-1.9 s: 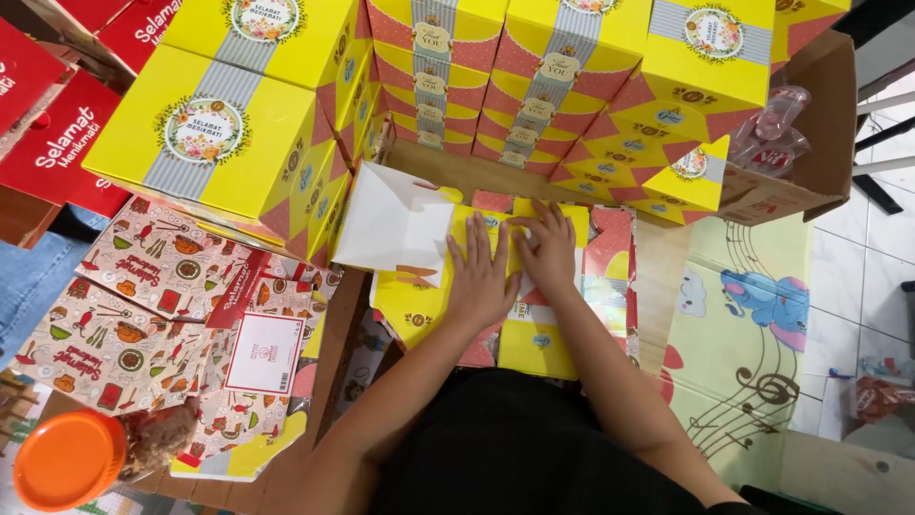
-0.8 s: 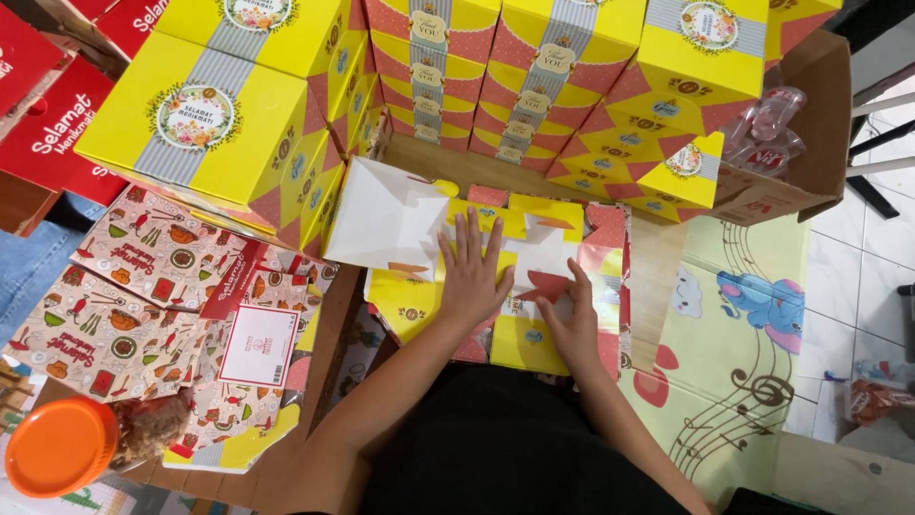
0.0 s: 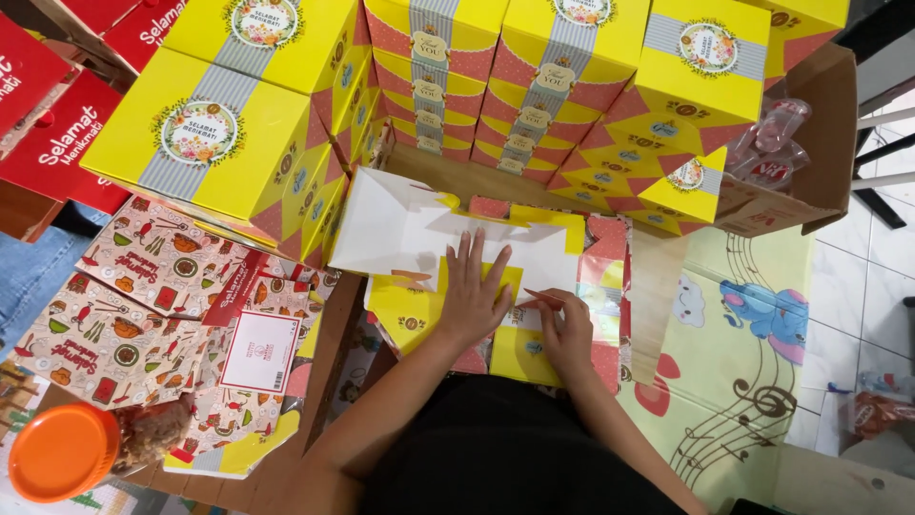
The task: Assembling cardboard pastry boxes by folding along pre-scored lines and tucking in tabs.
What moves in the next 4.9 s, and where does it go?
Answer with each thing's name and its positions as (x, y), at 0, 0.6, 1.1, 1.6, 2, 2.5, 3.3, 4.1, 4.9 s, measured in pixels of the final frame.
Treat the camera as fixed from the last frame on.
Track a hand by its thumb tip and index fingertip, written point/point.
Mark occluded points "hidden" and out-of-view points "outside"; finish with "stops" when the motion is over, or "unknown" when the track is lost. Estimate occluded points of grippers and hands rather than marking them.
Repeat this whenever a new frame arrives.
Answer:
yellow and pink pastry box: (460, 240) (463, 228) (464, 226) (460, 228) (458, 226) (466, 224) (490, 224) (458, 218) (462, 220)
left hand: (510, 286)/(512, 247) (475, 290)/(495, 279) (476, 295)/(506, 264) (474, 296)/(516, 254) (419, 272)/(440, 248) (448, 269)/(456, 263) (476, 272)/(486, 271) (433, 263)/(446, 245) (471, 276)/(480, 259)
right hand: (542, 304)/(537, 298) (535, 292)/(528, 288) (536, 278)/(530, 276) (516, 285)/(506, 278) (511, 277)/(509, 272) (507, 277)/(511, 277) (508, 276)/(509, 275) (481, 273)/(486, 272) (498, 278)/(494, 273)

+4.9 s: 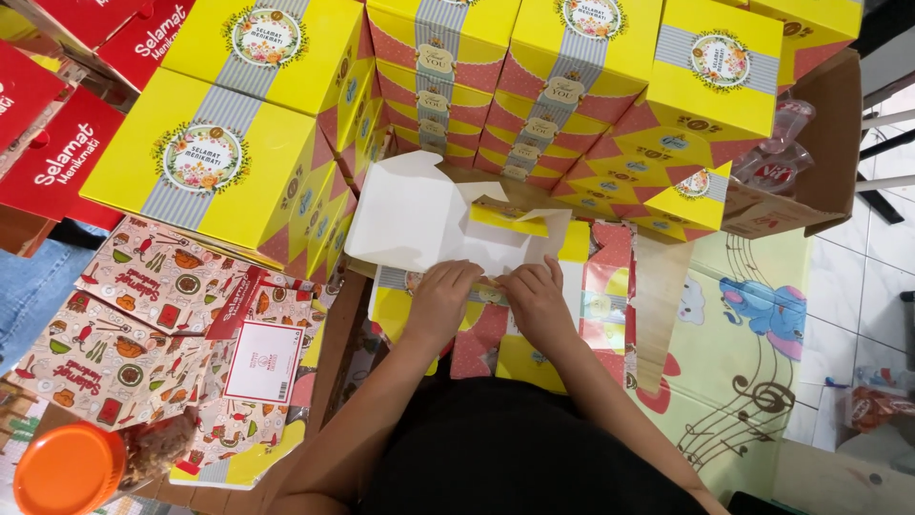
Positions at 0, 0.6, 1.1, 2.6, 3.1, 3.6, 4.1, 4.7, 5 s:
yellow and pink pastry box: (465, 229) (472, 234) (467, 241) (498, 241) (515, 247) (532, 237) (534, 241) stops
left hand: (475, 286)/(483, 269) (502, 291)/(510, 283) (460, 315)/(469, 303) (442, 299)/(473, 276) (454, 285)/(464, 285) (473, 274)/(488, 271) (470, 275)/(480, 271) (477, 280)/(494, 271) (481, 281)/(489, 280)
right hand: (502, 287)/(497, 282) (524, 281)/(516, 278) (539, 292)/(540, 275) (514, 313)/(509, 308) (517, 295)/(515, 292) (525, 279)/(528, 279) (504, 286)/(507, 270) (510, 286)/(501, 278) (512, 283)/(507, 282)

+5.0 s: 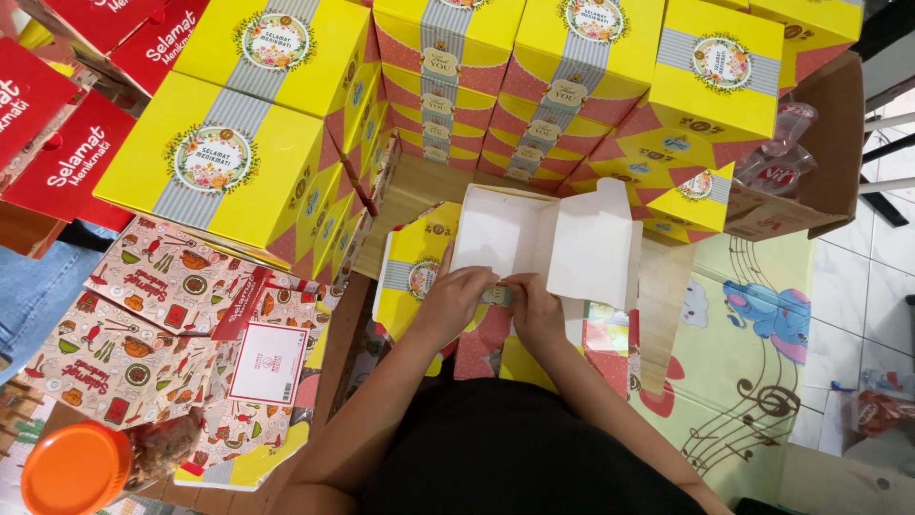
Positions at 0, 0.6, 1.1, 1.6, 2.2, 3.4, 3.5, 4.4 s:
yellow and pink pastry box: (543, 243) (544, 246) (528, 255) (497, 273) (492, 249) (498, 242) (500, 255) (491, 267)
left hand: (485, 282)/(492, 281) (491, 282)/(490, 283) (468, 266)/(468, 234) (460, 292)/(434, 241) (437, 257)/(437, 228) (460, 224)/(438, 182) (444, 245)/(444, 209) (453, 280)/(445, 232)
right hand: (515, 285)/(510, 284) (513, 287)/(504, 285) (509, 308)/(520, 316) (513, 328)/(528, 343) (543, 270)/(549, 236) (548, 225)/(574, 176) (558, 235)/(572, 187) (533, 288)/(537, 249)

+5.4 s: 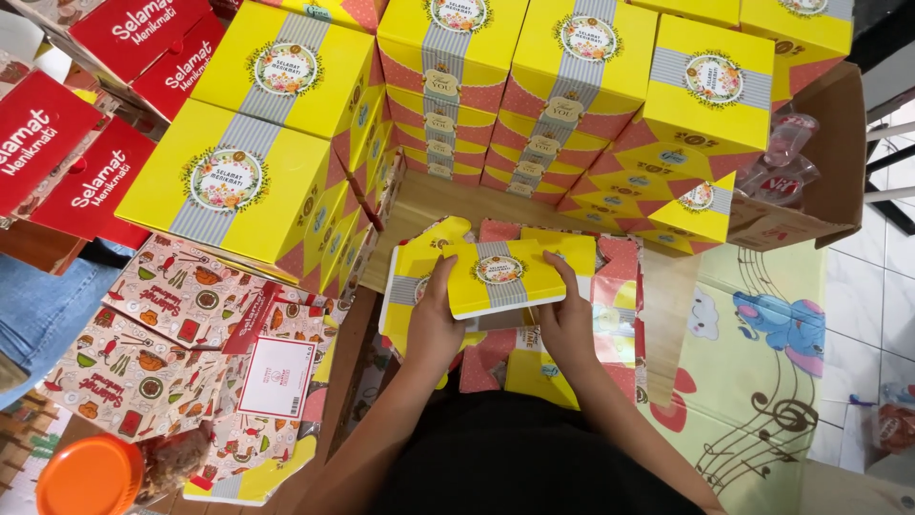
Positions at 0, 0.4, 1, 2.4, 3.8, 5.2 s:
yellow and pink pastry box: (503, 279) (500, 286) (497, 253) (490, 258) (509, 286) (724, 193)
left hand: (462, 312)/(454, 253) (459, 317)/(455, 255) (447, 279)/(459, 231) (458, 299)/(450, 278) (465, 304)/(454, 281) (486, 314)/(491, 304)
right hand: (543, 293)/(547, 250) (530, 317)/(543, 271) (542, 274)/(540, 233) (537, 293)/(535, 284) (546, 314)/(560, 280) (745, 225)/(744, 232)

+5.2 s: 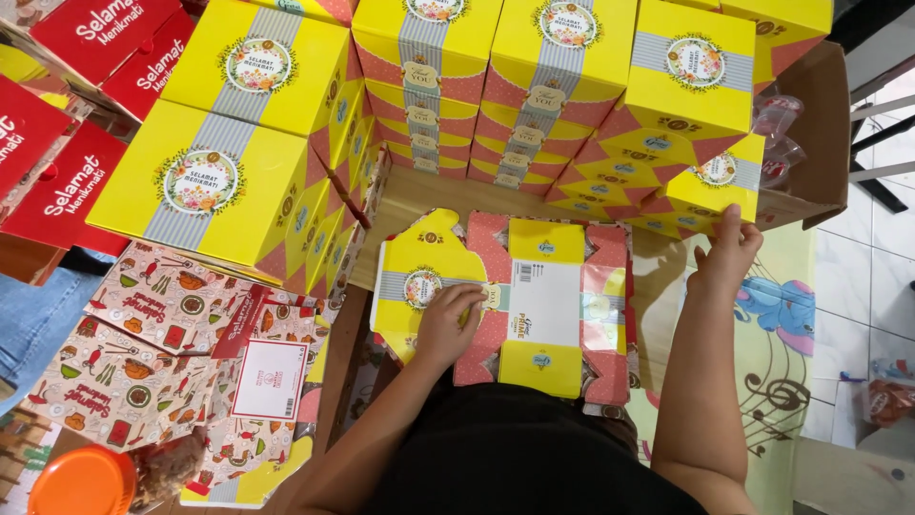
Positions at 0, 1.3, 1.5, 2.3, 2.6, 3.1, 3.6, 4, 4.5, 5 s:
flat yellow and pink box blank: (506, 299) (506, 299) (506, 299) (506, 299) (506, 299) (506, 299) (508, 307) (510, 313) (509, 330) (521, 324)
left hand: (479, 308)/(484, 298) (480, 309)/(485, 300) (480, 309)/(484, 300) (480, 308)/(484, 299) (480, 309)/(485, 299) (480, 308)/(488, 303) (479, 307)/(487, 304) (480, 308)/(486, 304) (479, 310)/(487, 305) (440, 298)/(430, 269)
right hand: (736, 209)/(736, 217) (684, 214)/(761, 192) (684, 212)/(754, 193) (737, 224)/(728, 201) (775, 234)/(729, 207) (666, 267)/(681, 255) (593, 310)/(611, 284) (608, 303)/(631, 289) (617, 300)/(613, 276) (653, 317)/(661, 294)

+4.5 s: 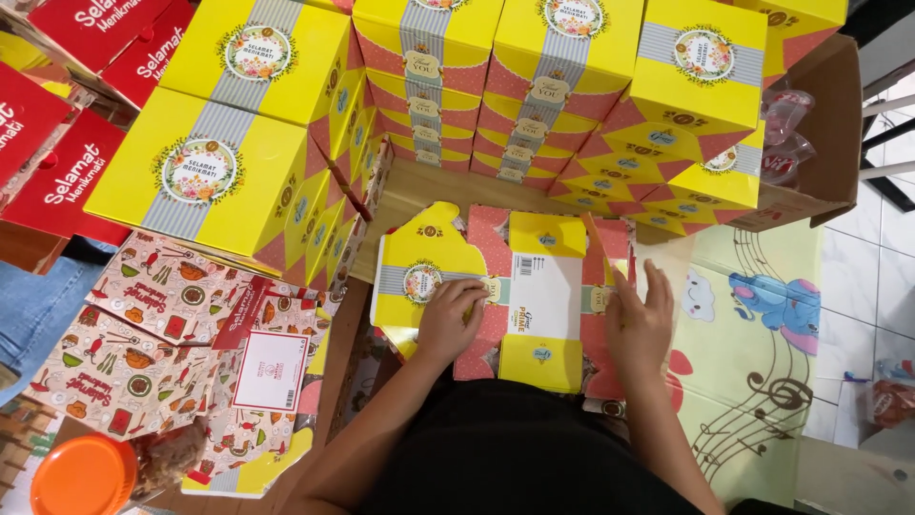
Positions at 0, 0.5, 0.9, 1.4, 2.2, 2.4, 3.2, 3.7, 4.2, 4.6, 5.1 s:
flat yellow and pink box blank: (506, 292) (534, 288) (581, 270) (514, 303) (485, 280) (469, 282) (473, 283) (473, 282) (472, 278) (462, 285) (446, 277)
left hand: (479, 302)/(487, 297) (441, 289)/(430, 259) (381, 298)/(375, 287) (365, 296)/(383, 266) (505, 336)/(518, 309) outside (536, 342)/(540, 309) (542, 262)/(529, 224) (543, 250)/(530, 216) (490, 231)/(502, 231) (450, 256)/(452, 235)
right hand: (617, 292)/(614, 268) (654, 309)/(662, 286) (719, 311)/(731, 290) (640, 311)/(630, 297) (579, 303)/(590, 275) (539, 303)/(550, 271) (541, 304)/(537, 277) (536, 293)/(564, 260) (576, 267)/(572, 249) (504, 266)/(496, 233) (452, 257)/(449, 228)

